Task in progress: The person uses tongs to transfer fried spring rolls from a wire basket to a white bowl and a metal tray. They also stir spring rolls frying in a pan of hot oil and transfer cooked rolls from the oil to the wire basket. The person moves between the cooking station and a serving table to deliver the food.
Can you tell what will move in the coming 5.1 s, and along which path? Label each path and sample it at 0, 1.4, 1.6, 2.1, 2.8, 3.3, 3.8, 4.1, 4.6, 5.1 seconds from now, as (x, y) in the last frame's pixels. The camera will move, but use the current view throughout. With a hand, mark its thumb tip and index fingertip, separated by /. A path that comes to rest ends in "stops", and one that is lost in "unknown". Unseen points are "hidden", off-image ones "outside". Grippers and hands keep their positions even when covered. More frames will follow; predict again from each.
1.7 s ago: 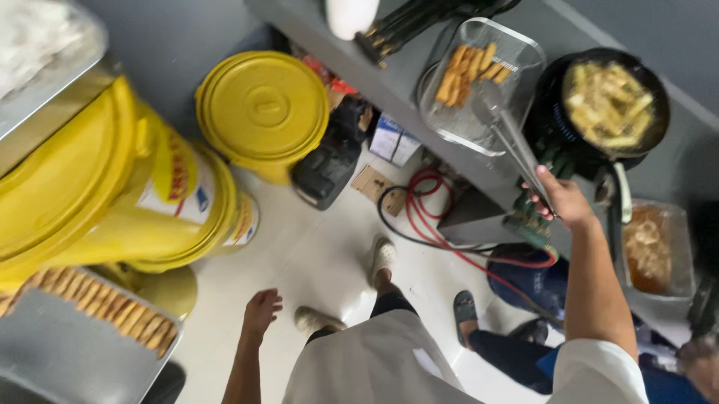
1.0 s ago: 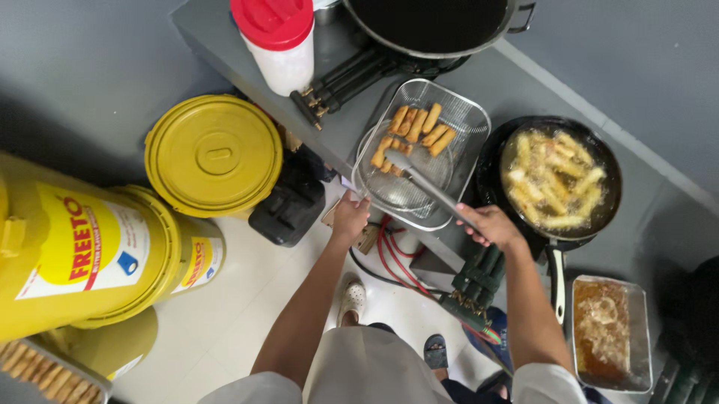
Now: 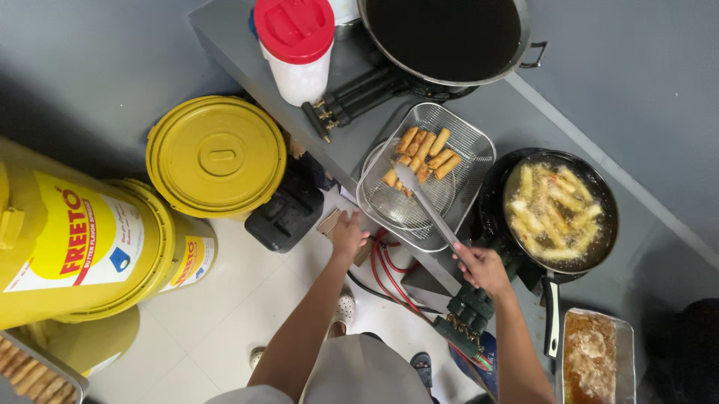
metal tongs: (430, 210) (40, 374) (20, 373) outside outside outside outside outside outside (457, 253)
bunch of fried spring rolls: (404, 174) outside outside outside outside outside outside outside outside hidden
left hand: (356, 210)/(346, 212) outside outside outside outside outside outside outside outside (271, 291)/(274, 285)
right hand: (457, 246)/(455, 261) (99, 383)/(114, 391) (62, 392)/(80, 399) outside outside outside outside outside outside (459, 290)/(448, 300)

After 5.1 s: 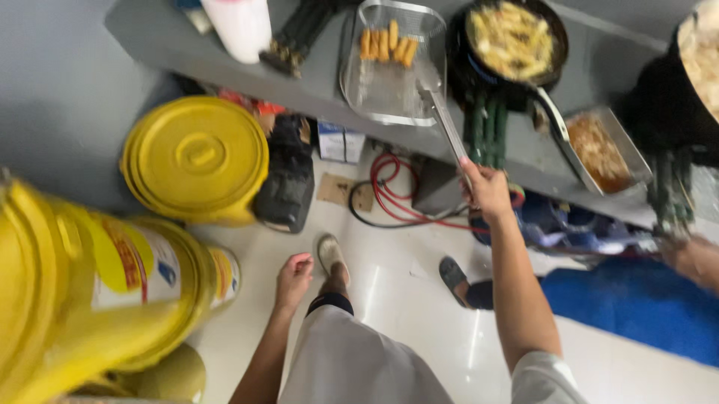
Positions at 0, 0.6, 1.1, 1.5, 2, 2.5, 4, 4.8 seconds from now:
metal tongs: (447, 132) (415, 35) (430, 47) (428, 89) (443, 79) (437, 71) (432, 79) (422, 84)
rectangular wire basket: (395, 63) (395, 63) (389, 74) (383, 74) (384, 73) (384, 75) (376, 70) (378, 75)
left hand: (311, 261)/(310, 257) (365, 143)/(370, 150) (366, 130)/(371, 135) (347, 123)/(344, 127) (343, 118)/(338, 123) (345, 118)/(345, 127) (336, 113)/(331, 119) (332, 114)/(327, 117)
right hand: (465, 160)/(460, 177) (425, 45)/(447, 48) (450, 64)/(461, 92) (448, 101)/(449, 124) (463, 90)/(464, 120) (449, 90)/(464, 94) (454, 90)/(458, 115) (447, 96)/(447, 112)

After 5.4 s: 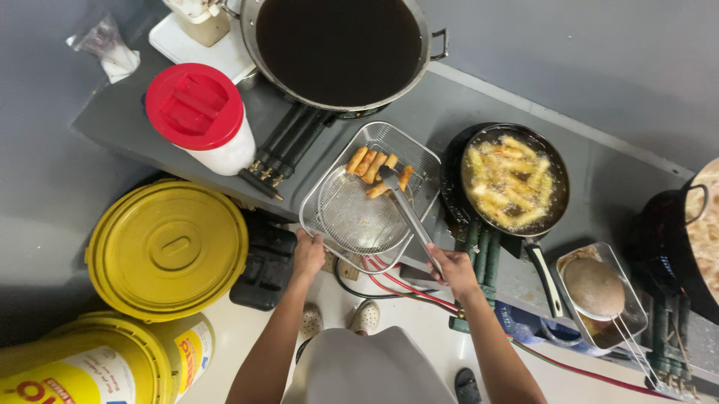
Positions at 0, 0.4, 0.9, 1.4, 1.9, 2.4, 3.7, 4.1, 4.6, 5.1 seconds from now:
metal tongs: (410, 217) (403, 214) (402, 209) (391, 209) (383, 206) (387, 214) outside outside outside outside
bunch of fried spring rolls: (370, 164) (370, 164) (370, 164) (370, 164) (345, 188) (345, 193) outside outside outside outside
left hand: (317, 234)/(312, 234) (318, 234)/(312, 235) (317, 233)/(311, 233) (317, 233)/(310, 233) (317, 232)/(310, 233) (322, 223)/(311, 229) outside outside outside outside
right hand: (429, 244)/(426, 259) (424, 242)/(425, 262) (425, 233)/(425, 247) (414, 235)/(414, 247) (410, 233)/(410, 241) (416, 249)/(417, 268) outside outside outside outside

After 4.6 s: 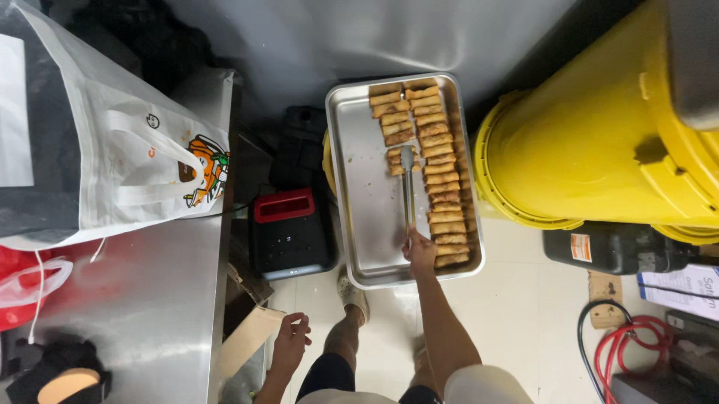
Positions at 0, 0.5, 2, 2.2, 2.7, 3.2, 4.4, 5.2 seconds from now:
metal tongs: (409, 196) (403, 216) (567, 381) outside outside outside outside outside
bunch of fried spring rolls: (402, 160) (386, 172) (466, 226) (466, 226) hidden hidden hidden hidden
left hand: (307, 318)/(305, 316) (313, 324)/(311, 321) outside outside outside outside outside outside
right hand: (411, 224)/(406, 238) (407, 237)/(402, 249) outside outside outside outside outside outside

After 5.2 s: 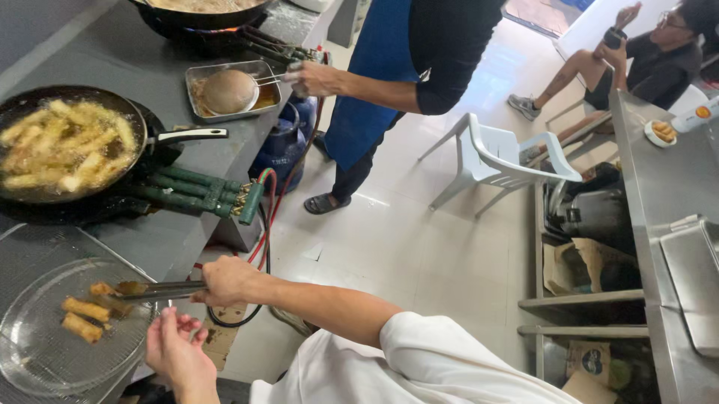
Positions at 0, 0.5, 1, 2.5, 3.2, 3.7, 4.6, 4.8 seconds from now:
metal tongs: (163, 291) (177, 286) (161, 289) (126, 325) (124, 338) (126, 336) outside outside
rectangular wire basket: (70, 316) (70, 316) (70, 316) (63, 340) (57, 340) (52, 365) stops
bunch of three fried spring rolls: (90, 311) (90, 311) (90, 311) (44, 391) (54, 395) (47, 400) outside outside
left hand: (167, 313)/(171, 316) (192, 361)/(194, 362) outside (166, 364)/outside (162, 360)/outside (176, 374)/outside outside outside
right hand: (194, 301)/(218, 288) (205, 272)/(226, 270) (196, 273)/(223, 267) (173, 286)/(197, 283) (175, 300)/(202, 293) (188, 297)/(211, 295) outside/(350, 383) outside

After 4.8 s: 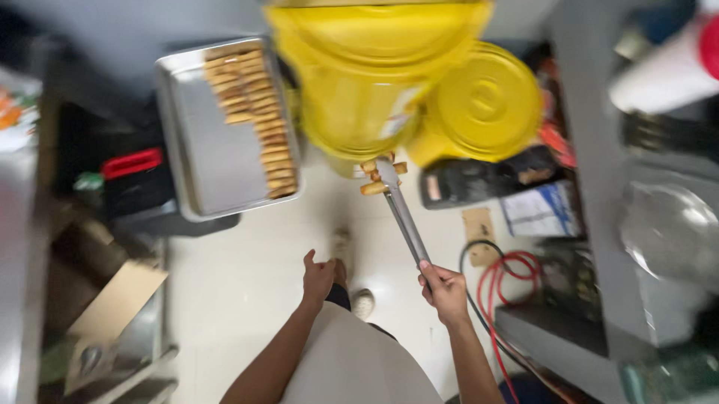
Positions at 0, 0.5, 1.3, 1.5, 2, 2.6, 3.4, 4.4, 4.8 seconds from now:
metal tongs: (404, 219) (278, 206) (241, 178) (245, 198) (218, 197) (204, 197) (223, 200) (410, 385) outside
bunch of three fried spring rolls: (381, 174) (254, 176) (222, 146) (220, 151) (220, 151) (220, 151) (220, 151) hidden hidden
left hand: (332, 260)/(310, 252) (218, 315)/(199, 311) (140, 303)/(127, 299) (135, 301)/(123, 297) (133, 301)/(121, 297) (136, 298)/(124, 294) (156, 270)/(144, 263) (335, 275)/(339, 266) (390, 293)/(391, 282)
right hand: (424, 261)/(421, 282) (297, 245)/(292, 251) (248, 206)/(249, 223) (244, 230)/(252, 236) (222, 225)/(235, 230) (211, 222)/(228, 228) (243, 228)/(239, 240) (370, 400)/(360, 392) outside

